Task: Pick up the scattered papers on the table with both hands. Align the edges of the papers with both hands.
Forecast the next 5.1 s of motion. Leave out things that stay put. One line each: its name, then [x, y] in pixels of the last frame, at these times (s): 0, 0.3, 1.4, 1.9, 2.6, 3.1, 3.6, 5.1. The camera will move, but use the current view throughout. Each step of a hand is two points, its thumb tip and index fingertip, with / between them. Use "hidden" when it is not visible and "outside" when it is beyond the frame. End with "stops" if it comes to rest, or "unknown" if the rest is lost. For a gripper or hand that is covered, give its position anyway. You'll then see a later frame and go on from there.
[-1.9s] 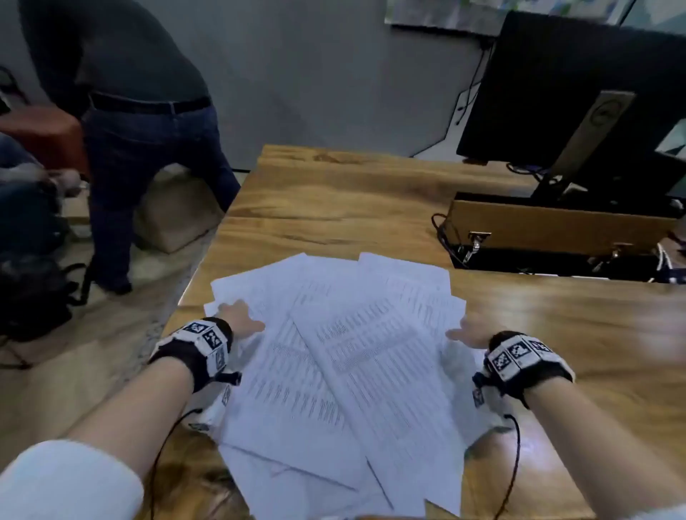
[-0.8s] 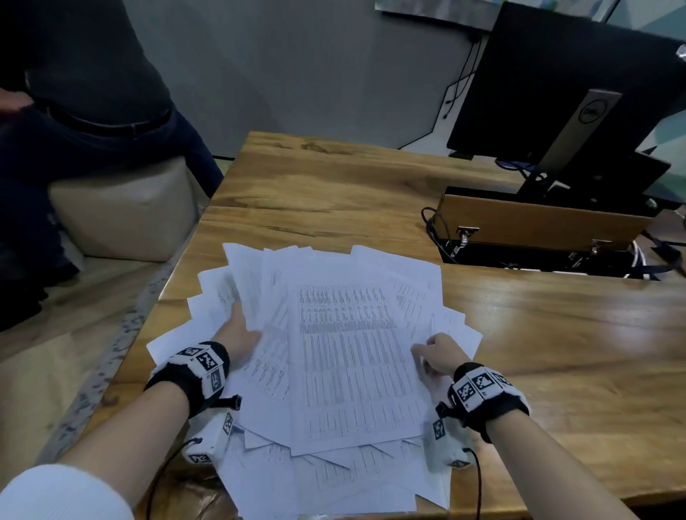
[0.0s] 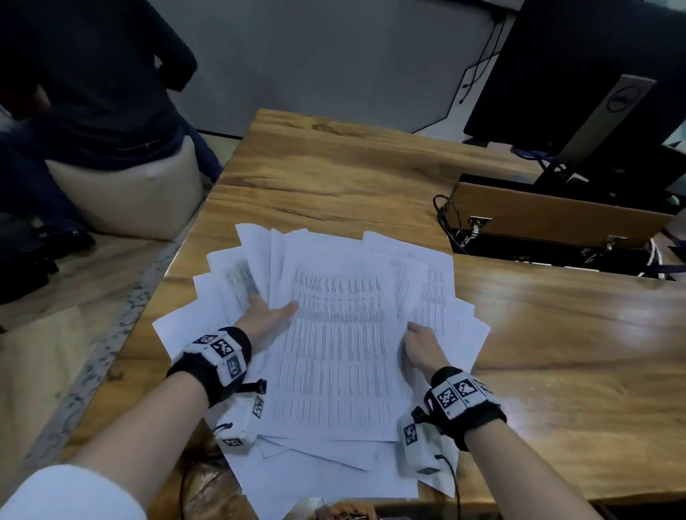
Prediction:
stack of white printed papers: [337, 343] [341, 344] [358, 375] [351, 354] [353, 365] [347, 345] [364, 278] [397, 235]
left hand: [298, 300]/[254, 291] [293, 323]/[285, 310] [314, 330]/[299, 324] [313, 306]/[288, 315] [332, 327]/[307, 321] [313, 312]/[288, 310] [321, 279]/[313, 262] [317, 114]/[307, 129]
right hand: [408, 335]/[396, 332] [392, 339]/[386, 337] [449, 336]/[450, 341] [416, 332]/[405, 354] [390, 340]/[397, 341] [394, 325]/[400, 312] [418, 285]/[421, 269] [455, 208]/[486, 179]

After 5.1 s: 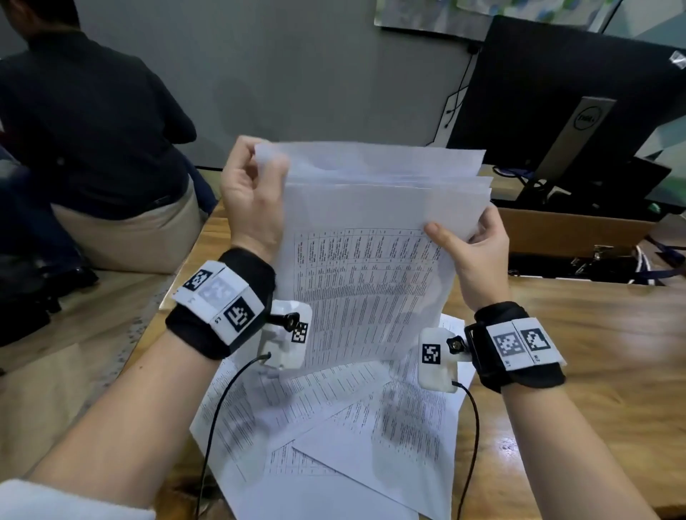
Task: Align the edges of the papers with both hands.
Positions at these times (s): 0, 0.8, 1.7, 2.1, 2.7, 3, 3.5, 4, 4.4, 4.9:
stack of white printed papers: [370, 257] [364, 263] [356, 267] [363, 246] [370, 263] [373, 265] [374, 252] [371, 261] [371, 313] [354, 373]
left hand: [286, 154]/[277, 168] [307, 267]/[276, 253] [264, 274]/[274, 282] [299, 244]/[269, 217] [328, 258]/[311, 242] [324, 232]/[311, 220] [331, 256]/[314, 240] [328, 301]/[319, 285] [300, 296]/[283, 278] [262, 370]/[221, 346]
right hand: [424, 229]/[452, 200] [413, 280]/[416, 264] [409, 279]/[413, 263] [417, 272]/[425, 249] [419, 265]/[436, 231] [424, 244]/[445, 210] [417, 269]/[426, 249] [398, 298]/[405, 281] [417, 302]/[416, 291] [425, 358]/[424, 354]

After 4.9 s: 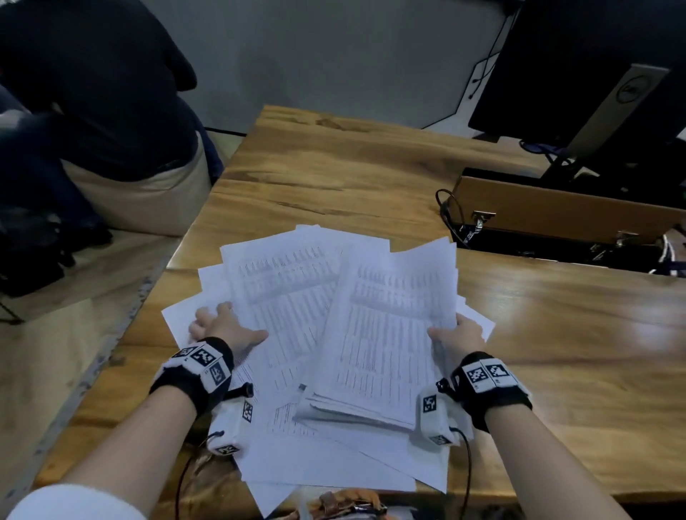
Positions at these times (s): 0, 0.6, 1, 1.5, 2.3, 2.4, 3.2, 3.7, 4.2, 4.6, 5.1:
stack of white printed papers: [359, 343] [359, 336] [348, 337] [366, 317] [365, 324] [366, 324] [364, 330] [364, 335] [360, 333] [363, 338] [350, 339]
left hand: [267, 334]/[227, 308] [253, 326]/[238, 331] [263, 338]/[247, 322] [272, 303]/[264, 308] [261, 306]/[254, 302] [264, 298]/[241, 278] [308, 349]/[291, 336] [275, 323]/[284, 323] [283, 301]/[294, 321] [281, 313]/[260, 291] [279, 314]/[281, 303]
right hand: [432, 334]/[431, 330] [435, 322]/[443, 325] [407, 316]/[412, 313] [444, 279]/[442, 274] [454, 291]/[455, 298] [449, 290]/[449, 291] [432, 309]/[426, 311] [425, 318]/[421, 313] [423, 317]/[437, 304] [428, 325]/[440, 313] [410, 326]/[421, 308]

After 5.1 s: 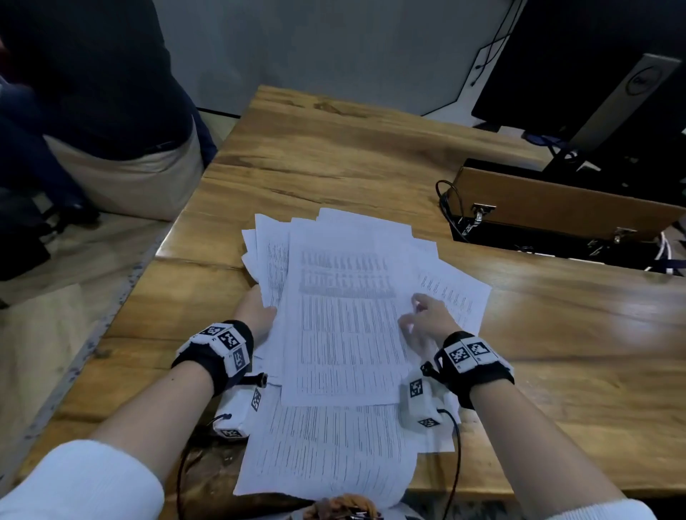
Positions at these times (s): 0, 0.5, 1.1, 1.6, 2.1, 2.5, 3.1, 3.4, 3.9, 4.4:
stack of white printed papers: [345, 332] [343, 337] [346, 322] [341, 330] [342, 331] [344, 291] [341, 306] [392, 122] [398, 134] [407, 167]
left hand: [272, 307]/[275, 295] [281, 300]/[288, 300] [283, 306]/[291, 300] [278, 292]/[276, 297] [303, 304]/[298, 300] [293, 296]/[295, 280] [295, 295]/[292, 282] [313, 179]/[304, 166] [315, 166]/[293, 147] [354, 182]/[342, 153]
right hand: [406, 320]/[417, 303] [415, 328]/[415, 326] [407, 317]/[414, 316] [413, 310]/[418, 294] [387, 314]/[395, 313] [393, 295]/[393, 292] [384, 309]/[385, 295] [438, 200]/[446, 183] [436, 207]/[446, 184] [452, 196]/[450, 184]

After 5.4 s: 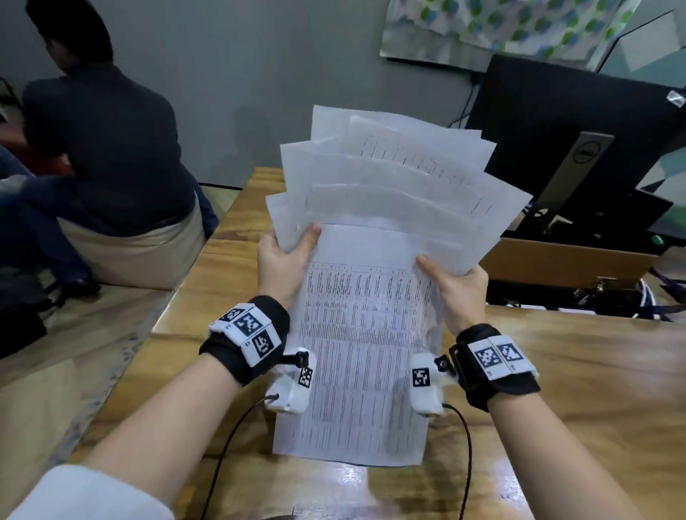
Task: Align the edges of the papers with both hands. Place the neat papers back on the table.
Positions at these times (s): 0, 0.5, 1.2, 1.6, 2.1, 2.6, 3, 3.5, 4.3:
stack of white printed papers: [373, 268] [376, 233] [369, 249] [366, 264] [358, 272] [351, 293] [352, 269] [309, 234] [363, 281]
left hand: [321, 226]/[315, 221] [317, 225]/[309, 211] [328, 270]/[310, 242] [344, 258]/[319, 230] [333, 201]/[309, 166] [304, 199]/[292, 191] [324, 257]/[302, 245] [267, 240]/[264, 245] [288, 289]/[276, 273]
right hand: [419, 262]/[428, 249] [415, 269]/[437, 261] [403, 285]/[412, 263] [400, 265]/[412, 242] [401, 267]/[415, 249] [392, 295]/[402, 271] [388, 274]/[401, 255] [405, 308]/[413, 304] [424, 312]/[429, 291]

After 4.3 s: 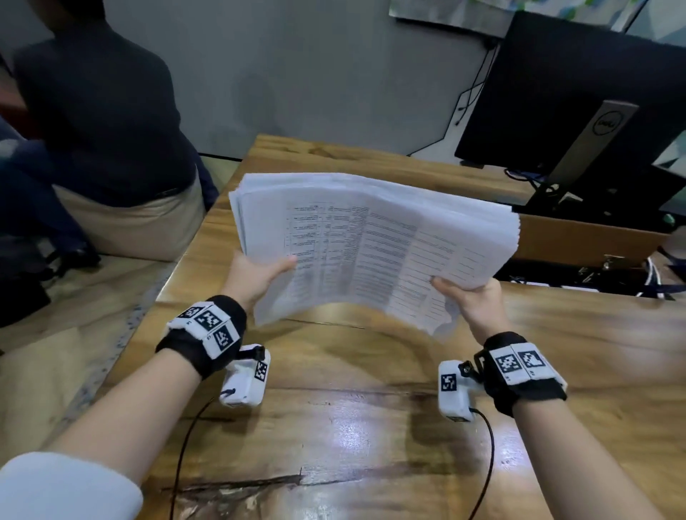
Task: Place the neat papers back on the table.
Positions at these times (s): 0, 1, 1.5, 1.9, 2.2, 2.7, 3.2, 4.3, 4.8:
stack of white printed papers: [372, 252] [352, 298] [354, 303] [352, 299] [347, 294] [345, 289] [346, 323] [349, 303] [370, 264]
left hand: [295, 259]/[282, 242] [270, 235]/[265, 255] [271, 234]/[263, 253] [290, 300]/[279, 272] [282, 278]/[271, 271] [279, 273]/[269, 263] [276, 323]/[269, 296] [283, 300]/[275, 280] [259, 268]/[253, 262]
right hand: [433, 284]/[439, 263] [459, 264]/[464, 275] [464, 268]/[470, 281] [427, 311]/[439, 291] [469, 282]/[435, 285] [422, 297]/[436, 277] [420, 333]/[428, 305] [413, 321]/[422, 299] [432, 292]/[443, 280]

